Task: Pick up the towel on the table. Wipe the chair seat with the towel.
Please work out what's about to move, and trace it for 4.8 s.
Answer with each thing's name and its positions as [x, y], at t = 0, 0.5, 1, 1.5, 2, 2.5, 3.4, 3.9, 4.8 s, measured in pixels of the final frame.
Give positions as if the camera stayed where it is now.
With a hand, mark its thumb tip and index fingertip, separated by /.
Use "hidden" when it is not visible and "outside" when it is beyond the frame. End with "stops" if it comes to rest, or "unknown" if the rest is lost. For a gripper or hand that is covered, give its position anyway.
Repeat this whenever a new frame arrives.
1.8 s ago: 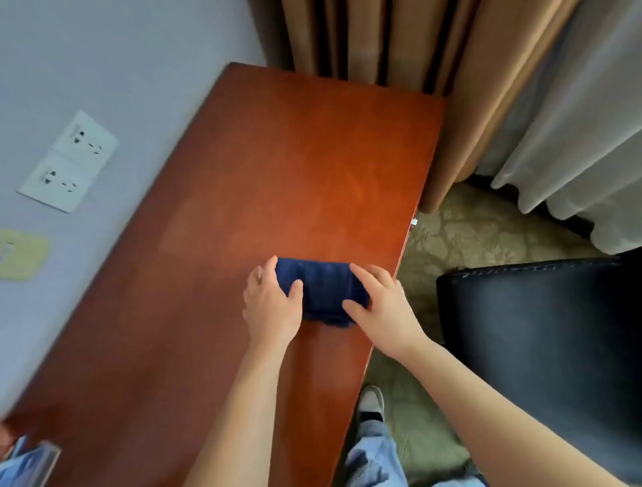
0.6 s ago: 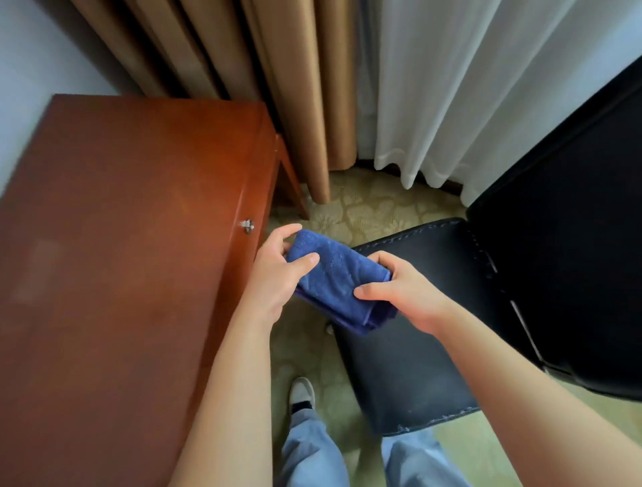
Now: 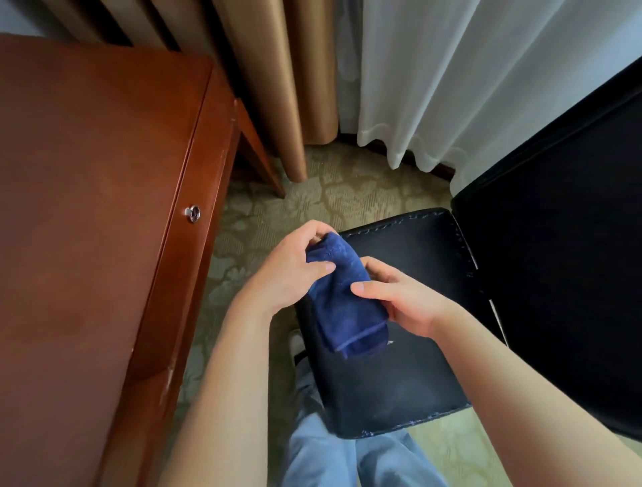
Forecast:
folded blue towel: [345, 295] [323, 244] [314, 256] [308, 261] [309, 240] [301, 249] [303, 249] [359, 235] [381, 238]
left hand: [327, 264]/[338, 240] [311, 238]/[303, 228] [303, 257]/[305, 248] [304, 262]/[311, 252] [287, 263]/[282, 247] [299, 262]/[292, 252] [297, 269]/[290, 260] [298, 271]/[291, 258] [319, 264]/[310, 248]
right hand: [350, 287]/[340, 274] [325, 244]/[328, 239] [304, 260]/[313, 256] [297, 268]/[312, 255] [301, 250]/[306, 227] [298, 257]/[299, 243] [302, 261]/[301, 247] [356, 241]/[357, 225] [376, 243]/[381, 226]

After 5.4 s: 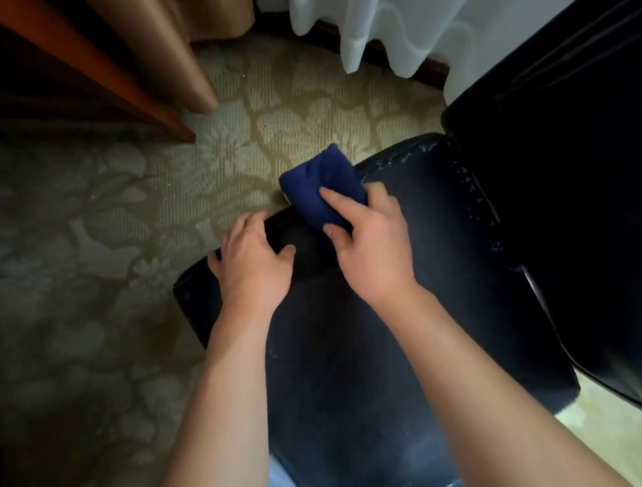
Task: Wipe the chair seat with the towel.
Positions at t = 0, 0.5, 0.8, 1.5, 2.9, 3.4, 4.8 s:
folded blue towel: [331, 199] [329, 195] [361, 174] [384, 158] [386, 149] [416, 158] [423, 186]
left hand: [292, 243]/[269, 213] [306, 243]/[283, 213] [308, 232]/[290, 201] [326, 218]/[307, 188] [355, 198]/[342, 175] [341, 200]/[344, 156] [360, 189]/[362, 141]
right hand: [330, 225]/[326, 187] [334, 220]/[328, 187] [356, 199]/[355, 163] [380, 185]/[381, 151] [386, 170]/[390, 136] [411, 188]/[430, 136] [429, 194]/[443, 153]

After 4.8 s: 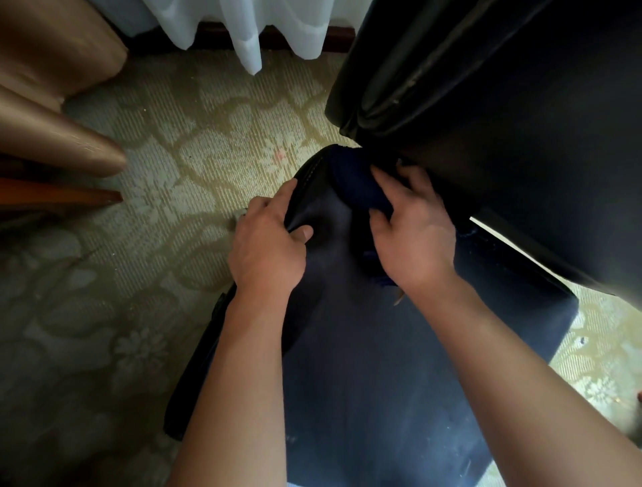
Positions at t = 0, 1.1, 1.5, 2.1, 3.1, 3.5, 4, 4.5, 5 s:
folded blue towel: [367, 201] [417, 231] [444, 252] [486, 270] [491, 274] [518, 286] [522, 293] [575, 321] [515, 290]
left hand: [304, 221]/[287, 170] [351, 257]/[336, 192] [348, 257]/[335, 192] [346, 261]/[333, 197] [416, 284]/[425, 226] [416, 285]/[420, 224] [460, 308]/[473, 258] [466, 316]/[479, 262] [463, 316]/[475, 263]
right hand: [376, 208]/[376, 159] [430, 246]/[436, 199] [450, 259]/[462, 213] [496, 280]/[506, 236] [495, 283]/[506, 240] [531, 300]/[539, 257] [526, 301]/[542, 261] [578, 333]/[592, 293] [518, 302]/[524, 259]

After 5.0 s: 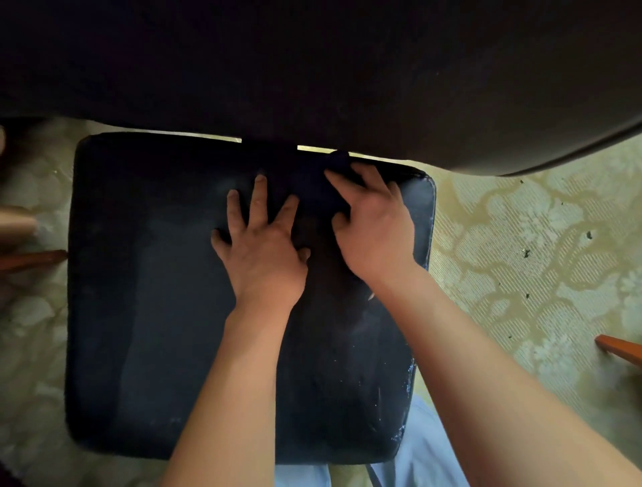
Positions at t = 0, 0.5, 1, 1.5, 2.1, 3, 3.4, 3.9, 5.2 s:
folded blue towel: [333, 199] [357, 238] [329, 402] [413, 444] [463, 207] [431, 235] [413, 277] [415, 271] [425, 284]
left hand: [306, 246]/[291, 188] [328, 257]/[309, 217] [312, 405]/[291, 372] [381, 472]/[373, 419] [386, 344]/[356, 330] [381, 337]/[354, 322] [380, 342]/[354, 321] [376, 339]/[354, 314] [361, 409]/[327, 400]
right hand: [340, 210]/[328, 164] [359, 239]/[348, 188] [322, 422]/[302, 382] [407, 450]/[387, 411] [468, 223]/[451, 186] [453, 249]/[423, 226] [444, 287]/[408, 275] [443, 286]/[412, 268] [437, 294]/[411, 273]

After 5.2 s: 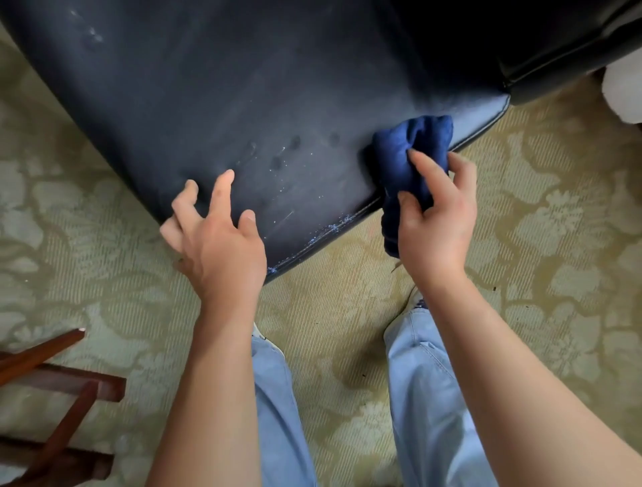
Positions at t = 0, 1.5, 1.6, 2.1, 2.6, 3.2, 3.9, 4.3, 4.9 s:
folded blue towel: [409, 176] [276, 253] [257, 270] [269, 266] [309, 231] [283, 194] [159, 91] outside [42, 10]
left hand: [245, 212]/[229, 171] [196, 247]/[210, 198] [190, 252]/[208, 203] [180, 269]/[206, 209] [172, 242]/[188, 203] [171, 217]/[172, 165] [67, 121]/[25, 57] [21, 79]/[16, 0] outside
right hand: [407, 195]/[411, 153] [279, 281]/[274, 242] [259, 295]/[256, 260] [267, 293]/[267, 257] [298, 240]/[313, 202] [285, 220]/[282, 179] [159, 108]/[149, 52] [95, 6]/outside [53, 43]/outside

